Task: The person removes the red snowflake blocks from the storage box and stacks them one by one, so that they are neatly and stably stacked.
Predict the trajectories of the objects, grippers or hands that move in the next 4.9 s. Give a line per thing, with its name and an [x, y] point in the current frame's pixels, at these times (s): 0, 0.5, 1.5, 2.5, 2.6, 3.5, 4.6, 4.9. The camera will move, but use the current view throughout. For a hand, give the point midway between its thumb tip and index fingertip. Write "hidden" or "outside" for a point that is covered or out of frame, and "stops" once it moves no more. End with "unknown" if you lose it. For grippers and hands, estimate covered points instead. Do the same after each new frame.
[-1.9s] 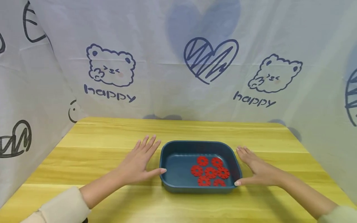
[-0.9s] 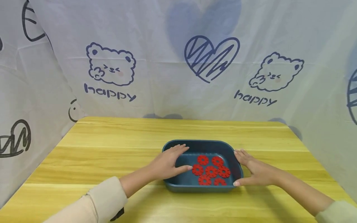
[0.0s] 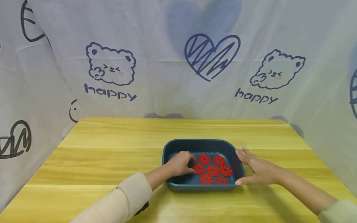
red snowflake block: [199, 168] [199, 169] [199, 169] [194, 159] [192, 158] [179, 155] [148, 156] [143, 158]
left hand: [194, 164] [193, 165] [192, 165] [188, 157] [187, 157] [174, 155] [145, 157] [140, 159]

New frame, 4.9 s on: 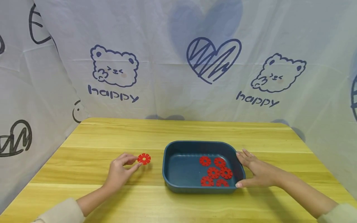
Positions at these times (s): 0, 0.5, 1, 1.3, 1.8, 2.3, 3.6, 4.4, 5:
red snowflake block: [144, 159] [140, 167] stops
left hand: [141, 160] [138, 166] [139, 167] [138, 167] [142, 155] [158, 153] [195, 159] [204, 174] [202, 176]

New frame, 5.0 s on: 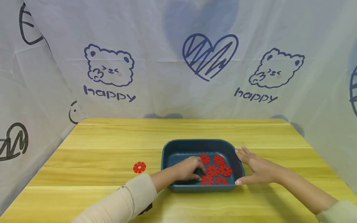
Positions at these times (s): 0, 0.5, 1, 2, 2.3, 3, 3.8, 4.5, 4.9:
red snowflake block: [207, 180] [208, 180] [207, 178] [197, 162] [192, 160] [180, 158] [158, 157] [143, 161] [138, 165]
left hand: [201, 174] [201, 175] [200, 172] [191, 160] [186, 159] [174, 158] [154, 158] [140, 162] [135, 165]

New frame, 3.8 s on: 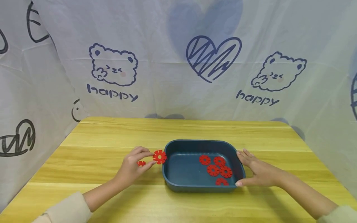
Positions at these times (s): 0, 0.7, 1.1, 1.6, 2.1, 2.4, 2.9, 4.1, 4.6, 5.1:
red snowflake block: [160, 157] [144, 161] [139, 164] [140, 166] stops
left hand: [155, 158] [141, 161] [135, 164] [137, 165] [136, 164] [136, 163] [137, 163] [138, 163] [135, 157] [142, 147]

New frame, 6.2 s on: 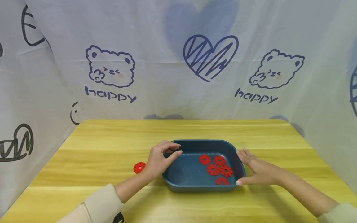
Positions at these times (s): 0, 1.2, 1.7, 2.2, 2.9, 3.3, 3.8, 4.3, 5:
red snowflake block: [213, 170] [213, 170] [213, 170] [213, 170] [206, 169] [206, 171] [206, 163] [198, 154] [183, 157]
left hand: [180, 148] [207, 161] [207, 166] [207, 166] [201, 165] [201, 166] [200, 159] [192, 153] [178, 156]

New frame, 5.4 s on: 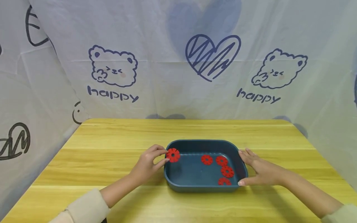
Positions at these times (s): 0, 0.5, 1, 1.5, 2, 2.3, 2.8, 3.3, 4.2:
red snowflake block: [173, 155] [155, 155] [145, 160] [141, 164] stops
left hand: [168, 155] [152, 156] [142, 160] [138, 164] [139, 165] [139, 166] [139, 166] [140, 166] [137, 162]

